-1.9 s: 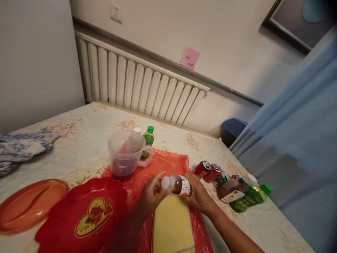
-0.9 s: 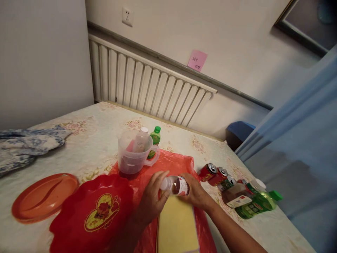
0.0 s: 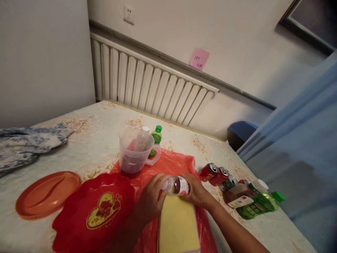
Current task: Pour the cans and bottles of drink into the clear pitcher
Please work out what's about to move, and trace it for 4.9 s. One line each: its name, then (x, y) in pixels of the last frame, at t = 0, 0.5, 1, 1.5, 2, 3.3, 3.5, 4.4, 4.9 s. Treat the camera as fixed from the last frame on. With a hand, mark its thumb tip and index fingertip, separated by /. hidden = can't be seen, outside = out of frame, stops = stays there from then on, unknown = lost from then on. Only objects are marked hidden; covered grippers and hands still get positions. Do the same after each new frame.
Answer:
small clear bottle with white and red label: (179, 186) (179, 176) (171, 140) (164, 133) (158, 129) (177, 155) (178, 177) (176, 181) (176, 155)
white cap of the small bottle: (165, 184) (157, 181) (159, 182) (158, 182) (158, 183) (158, 178) (158, 177) (163, 178) (181, 140)
left hand: (166, 189)/(171, 176) (163, 183)/(160, 177) (163, 185)/(163, 178) (160, 185)/(163, 175) (159, 187)/(164, 175) (161, 183)/(161, 174) (161, 182)/(160, 173) (166, 185)/(166, 170) (165, 184)/(165, 174)
right hand: (181, 193)/(179, 181) (182, 185)/(181, 173) (181, 146)/(178, 137) (176, 133)/(171, 124) (172, 123)/(161, 120) (180, 163)/(179, 152) (181, 184)/(179, 173) (178, 189)/(175, 178) (174, 162)/(176, 154)

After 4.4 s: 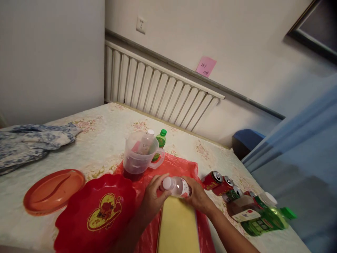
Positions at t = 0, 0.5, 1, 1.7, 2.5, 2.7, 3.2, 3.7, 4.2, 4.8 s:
small clear bottle with white and red label: (179, 187) (180, 160) (170, 148) stops
white cap of the small bottle: (167, 183) (186, 146) (174, 140) stops
clear tea bottle with green neck band: (245, 208) (245, 208) (245, 208) (245, 208) (240, 199) (227, 192) (191, 193) (186, 192) stops
white cap of the tea bottle: (270, 200) (270, 200) (270, 200) (270, 200) (257, 188) (231, 177) (174, 189) (169, 190) (167, 192) (160, 190)
left hand: (168, 190)/(169, 175) (167, 190)/(168, 179) (167, 190)/(168, 181) (171, 189)/(168, 181) (174, 192)/(172, 184) (175, 194)/(174, 186) (175, 195)/(173, 180) (171, 194)/(171, 182) (172, 196)/(167, 182) (167, 190)/(162, 187)
right hand: (181, 196)/(178, 184) (177, 167)/(179, 159) (165, 156)/(169, 151) (250, 221)/(257, 222) (229, 198)/(235, 205) (218, 198)/(224, 195) (197, 199)/(195, 190) (191, 197)/(189, 189) stops

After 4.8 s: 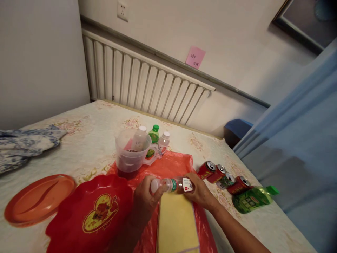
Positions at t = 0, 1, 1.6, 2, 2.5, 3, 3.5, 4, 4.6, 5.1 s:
clear tea bottle with green neck band: (180, 185) (164, 134) (157, 129) (155, 130) (160, 134) (180, 171) (177, 180) (178, 182) (180, 160) (162, 151)
white cap of the tea bottle: (155, 186) (154, 181) (153, 181) (154, 182) (156, 181) (155, 178) (158, 180) (160, 181) (186, 142) (166, 139)
left hand: (163, 184)/(158, 182) (158, 184)/(158, 174) (157, 184)/(159, 174) (156, 185)/(160, 174) (158, 185)/(160, 174) (160, 182)/(157, 173) (164, 183)/(162, 174) (164, 184)/(165, 172) (160, 180)/(159, 173) (160, 184)/(160, 176)
right hand: (185, 190)/(184, 182) (182, 133)/(174, 124) (174, 119)/(163, 116) (170, 118)/(160, 116) (178, 131)/(168, 123) (188, 177)/(185, 168) (186, 184)/(184, 175) (184, 189)/(182, 179) (177, 169)/(177, 159) (155, 164)/(158, 157)

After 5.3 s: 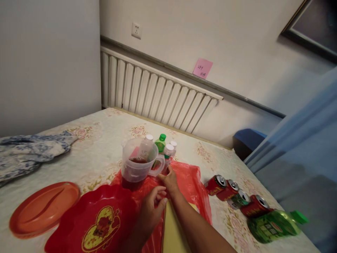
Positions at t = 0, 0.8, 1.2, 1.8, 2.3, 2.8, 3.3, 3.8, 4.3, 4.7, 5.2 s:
green tea bottle: (273, 227) (273, 227) (272, 219) (201, 204) (186, 205) (183, 203) (183, 200) (182, 153) (169, 145) (163, 143) (161, 142)
green bottle cap: (299, 217) (299, 217) (292, 208) (187, 199) (169, 204) (168, 206) (153, 200) (157, 198) (154, 198) (153, 196) (153, 196)
left hand: (166, 199)/(166, 190) (173, 199)/(169, 190) (174, 200)/(171, 192) (176, 206)/(172, 184) (170, 204)/(169, 200) (167, 208)/(172, 195) (159, 197)/(158, 199) (160, 195)/(160, 197) (159, 195)/(159, 197) (156, 195)/(160, 191) (156, 196)/(158, 186)
right hand: (158, 174)/(161, 165) (272, 234)/(287, 237) (257, 217)/(264, 221) (206, 213)/(202, 196) (194, 211)/(187, 193) (194, 209)/(186, 193) (193, 207)/(187, 191) (196, 160)/(189, 148) (188, 139)/(178, 133) (182, 134)/(171, 129) (176, 130)/(169, 128)

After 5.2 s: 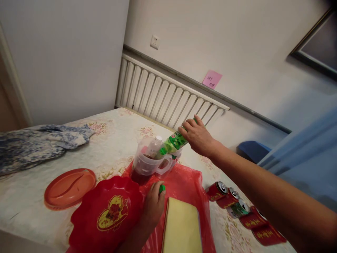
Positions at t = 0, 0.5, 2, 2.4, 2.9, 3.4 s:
green tea bottle: (175, 142) (175, 142) (188, 199) (189, 201) (188, 200) (187, 198)
green bottle cap: (162, 188) (162, 188) (170, 189) (170, 192) (171, 189) (172, 186)
left hand: (162, 191)/(165, 183) (162, 191)/(165, 183) (168, 193)/(170, 184) (170, 195)/(173, 187) (171, 191)/(173, 182) (175, 190)/(173, 178)
right hand: (187, 134)/(180, 131) (188, 135)/(181, 131) (197, 211)/(191, 201) (198, 212)/(192, 204) (195, 211)/(191, 204) (193, 210)/(189, 198)

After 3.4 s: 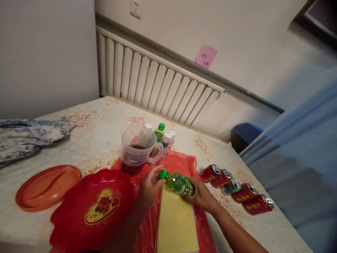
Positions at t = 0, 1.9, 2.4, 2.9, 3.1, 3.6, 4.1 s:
green tea bottle: (180, 184) (169, 156) stops
green bottle cap: (164, 174) (180, 139) (180, 139) (180, 139) (180, 139) hidden hidden
red drink can: (259, 204) (259, 204) (260, 201) (256, 205) (239, 193) (179, 139) (154, 132)
right hand: (186, 195)/(181, 184) (260, 219)/(262, 215) (262, 207)/(261, 197) (253, 210)/(257, 201) (239, 202)/(242, 186) (187, 148)/(186, 131) (162, 130)/(155, 124)

